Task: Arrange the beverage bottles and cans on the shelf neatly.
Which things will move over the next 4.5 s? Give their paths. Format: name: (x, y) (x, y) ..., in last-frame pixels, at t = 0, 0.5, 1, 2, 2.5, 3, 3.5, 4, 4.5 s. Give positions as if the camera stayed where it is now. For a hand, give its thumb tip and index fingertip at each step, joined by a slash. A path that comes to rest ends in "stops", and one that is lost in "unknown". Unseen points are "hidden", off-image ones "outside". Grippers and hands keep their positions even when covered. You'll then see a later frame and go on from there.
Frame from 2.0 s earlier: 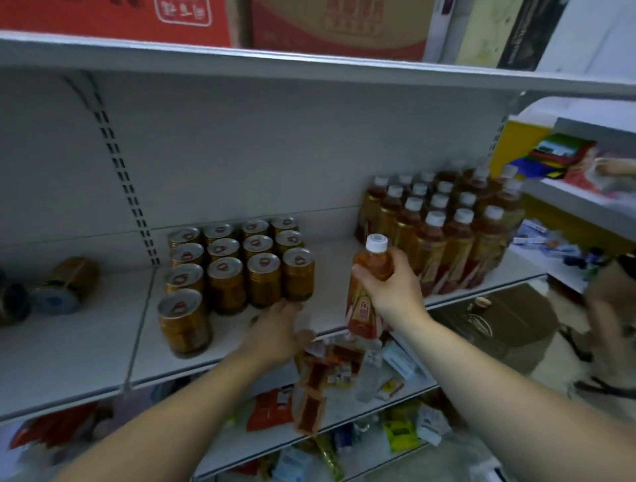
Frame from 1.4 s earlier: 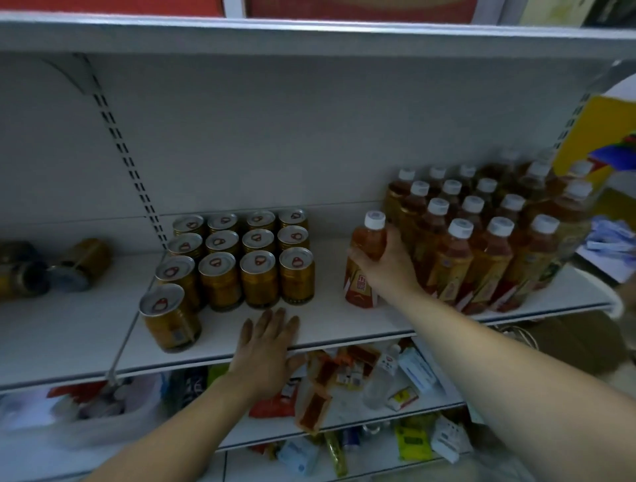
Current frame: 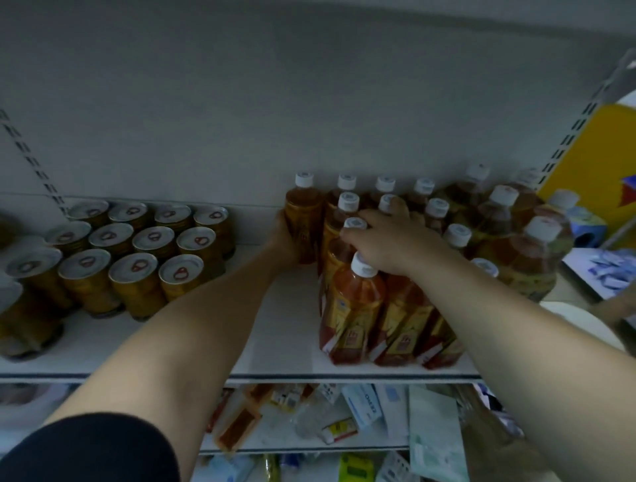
gold drink can: outside outside outside outside outside outside (100, 340) (109, 320) (103, 325)
gold drink can: outside outside outside outside outside outside (39, 331) (63, 319) (50, 321)
left hand: (319, 222)/(314, 232) (138, 261)/(140, 212) outside outside outside outside (28, 351)/(47, 274) (50, 334)/(54, 265) outside
right hand: (347, 238)/(353, 221) (210, 199)/(252, 168) outside outside outside outside (72, 362)/(106, 314) (68, 342)/(137, 280) outside

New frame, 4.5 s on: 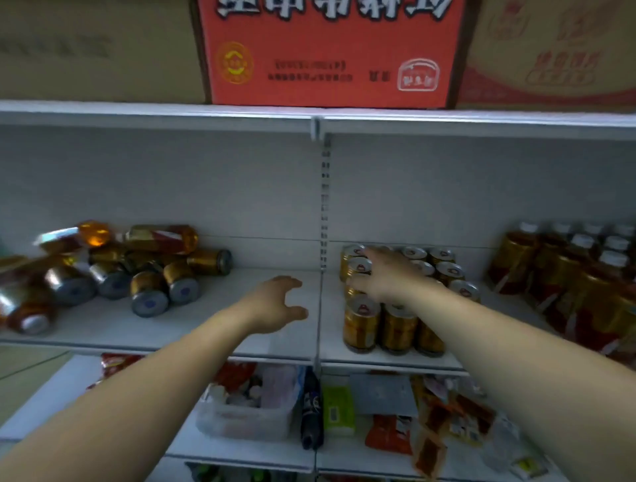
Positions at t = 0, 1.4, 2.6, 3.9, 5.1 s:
gold drink can: (148, 293) (131, 297) (412, 396) (362, 241) (357, 231)
gold drink can: (181, 282) (190, 289) (541, 462) (471, 330) (466, 334)
left hand: (309, 309)/(300, 276) (135, 301)/(120, 278) (426, 394)/(410, 340) (374, 245)/(358, 222) (330, 301)/(312, 272)
right hand: (346, 278)/(357, 251) (171, 293)/(202, 269) (530, 425)/(558, 410) (425, 291)/(429, 272) (352, 280)/(357, 259)

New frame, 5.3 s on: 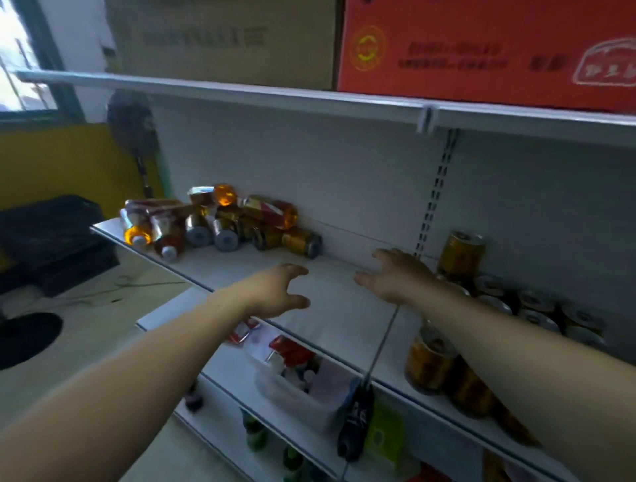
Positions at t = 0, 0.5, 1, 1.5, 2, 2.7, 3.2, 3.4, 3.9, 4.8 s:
iced tea bottle with white cap: (166, 235) (166, 235) (167, 233) (171, 214) (200, 231) (283, 263) (308, 278) (347, 308) outside outside
iced tea bottle with white cap: (266, 211) (266, 211) (259, 204) (256, 195) (281, 247) (331, 274) (384, 331) (463, 399) outside outside
left hand: (311, 299)/(308, 266) (177, 257)/(175, 235) (156, 246)/(181, 224) (169, 224)/(183, 200) (205, 223)/(215, 214) (289, 288)/(290, 257) (325, 303)/(330, 277) (369, 347)/(383, 310) outside outside
right hand: (352, 271)/(375, 250) (227, 218)/(249, 199) (243, 215)/(256, 193) (238, 202)/(256, 179) (253, 235)/(280, 224) (312, 257)/(338, 248) (378, 294)/(409, 296) (460, 357)/(509, 363) unknown

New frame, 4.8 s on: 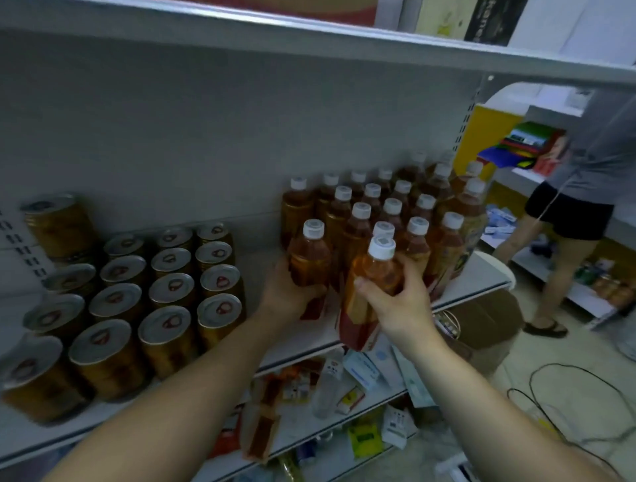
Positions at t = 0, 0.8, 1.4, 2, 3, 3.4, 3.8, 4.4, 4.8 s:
iced tea bottle with white cap: (310, 268) (359, 223) (359, 223) (359, 223) hidden hidden hidden hidden hidden
iced tea bottle with white cap: (369, 293) (361, 286) (326, 279) (316, 257) hidden hidden hidden hidden hidden
left hand: (325, 290)/(302, 254) (371, 333)/(343, 286) (349, 310)/(304, 267) (341, 291)/(303, 250) outside outside outside outside outside
right hand: (353, 277)/(381, 247) (349, 286)/(359, 256) (358, 222)/(354, 195) (359, 222)/(355, 194) outside outside outside outside outside

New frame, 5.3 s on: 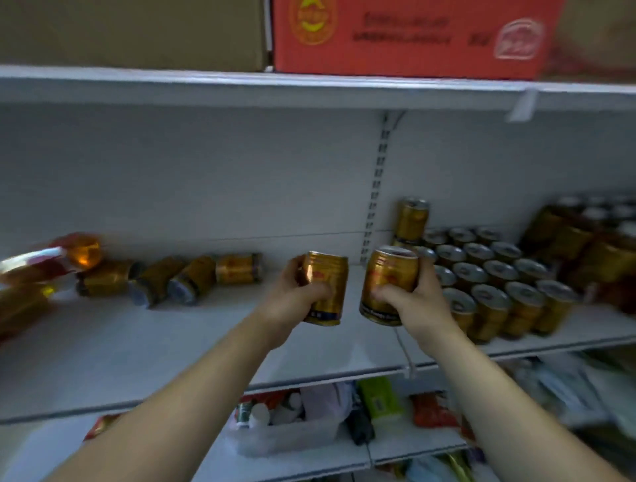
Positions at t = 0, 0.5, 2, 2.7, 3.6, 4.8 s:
gold drink can: (324, 288) (457, 274) (445, 216) stops
gold drink can: (389, 285) (533, 290) (468, 214) stops
iced tea bottle with white cap: hidden hidden hidden hidden outside (71, 324)
iced tea bottle with white cap: (50, 258) (50, 258) (50, 258) (50, 258) (52, 257) (172, 284)
left hand: (332, 289)/(322, 261) (482, 279)/(458, 245) (463, 222)/(424, 201) (409, 278)/(370, 256) outside outside/(22, 301)
right hand: (372, 287)/(394, 252) (513, 270)/(548, 247) (465, 225)/(460, 204) (415, 221)/(401, 186) (18, 305)/(30, 262) (115, 298)/(121, 286)

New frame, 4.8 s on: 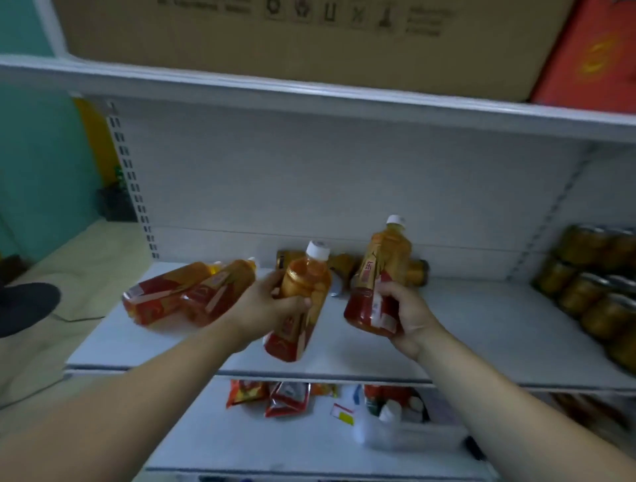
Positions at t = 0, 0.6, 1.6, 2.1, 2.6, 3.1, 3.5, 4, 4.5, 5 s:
iced tea bottle with white cap: (299, 301) outside outside outside outside outside outside outside hidden hidden
iced tea bottle with white cap: (379, 278) outside outside outside outside outside outside outside hidden hidden
left hand: (316, 306)/(305, 277) outside outside outside outside outside outside outside outside/(610, 346) (457, 332)/(425, 302)
right hand: (373, 285)/(367, 275) outside outside outside outside outside outside outside (621, 317)/(577, 281) (430, 280)/(420, 260)

